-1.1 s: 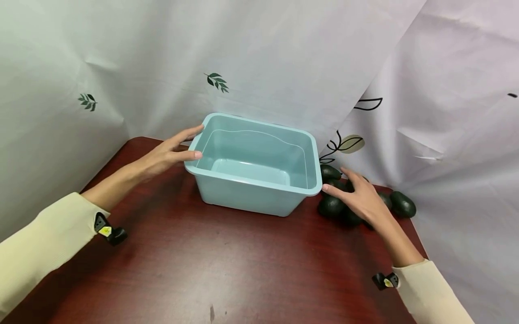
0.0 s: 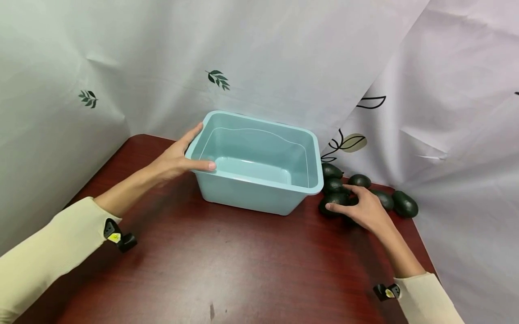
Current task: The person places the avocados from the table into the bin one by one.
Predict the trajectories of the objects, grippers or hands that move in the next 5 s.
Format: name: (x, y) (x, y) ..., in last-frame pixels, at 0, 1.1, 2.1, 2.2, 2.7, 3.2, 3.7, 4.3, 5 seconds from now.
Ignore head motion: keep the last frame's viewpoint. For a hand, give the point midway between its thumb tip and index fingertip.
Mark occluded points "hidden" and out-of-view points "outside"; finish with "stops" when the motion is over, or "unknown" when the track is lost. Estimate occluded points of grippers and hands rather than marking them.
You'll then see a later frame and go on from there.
dark green avocado: (331, 206) (331, 203) (327, 203) (327, 203) (325, 203) (331, 193) (340, 179) (347, 166) (343, 145)
right hand: (334, 196) (334, 204) (331, 204) (331, 204) (332, 203) (338, 194) (346, 180) (357, 167) (353, 147)

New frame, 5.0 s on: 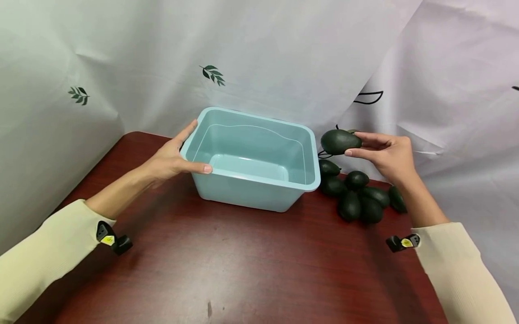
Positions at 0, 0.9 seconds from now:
dark green avocado: (340, 141) (307, 141)
right hand: (350, 143) (315, 141)

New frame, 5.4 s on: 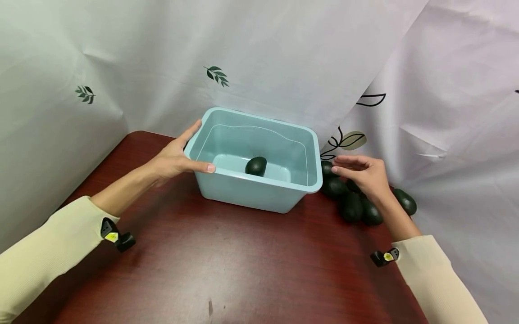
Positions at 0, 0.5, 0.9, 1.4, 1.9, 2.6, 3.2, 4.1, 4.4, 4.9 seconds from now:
dark green avocado: (335, 187) (335, 187) (335, 187) (334, 187) (332, 185) (329, 184) (329, 182) (329, 176) (330, 171) (333, 166)
right hand: (333, 164) (341, 171) (342, 180) (339, 187) (336, 185) (327, 183) (323, 181) (329, 177) (334, 174) (340, 168)

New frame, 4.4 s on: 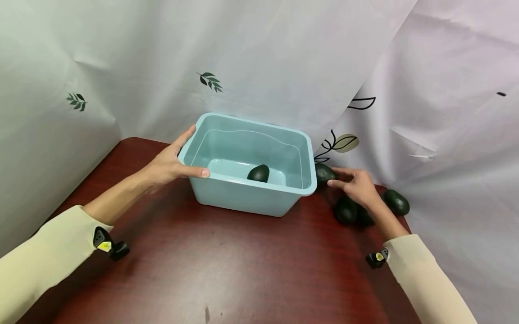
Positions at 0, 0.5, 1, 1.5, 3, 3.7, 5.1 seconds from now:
dark green avocado: (324, 174) (327, 168) (332, 158) (331, 150) (311, 132) (298, 130) (280, 182)
right hand: (328, 176) (334, 170) (341, 161) (340, 152) (320, 134) (306, 131) (310, 135)

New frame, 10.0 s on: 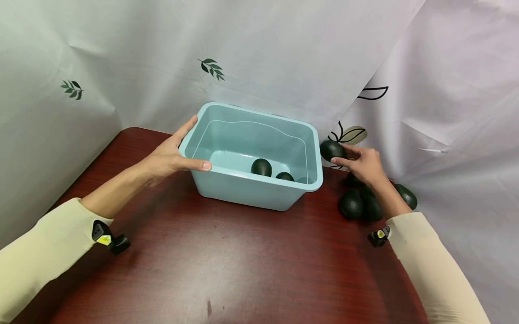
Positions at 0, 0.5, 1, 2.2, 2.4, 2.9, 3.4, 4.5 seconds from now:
dark green avocado: (332, 150) (336, 145) (337, 138) (333, 123) (332, 122) (328, 118) (318, 118) (287, 151)
right hand: (334, 152) (339, 146) (341, 139) (336, 125) (335, 123) (330, 119) (322, 118) (303, 123)

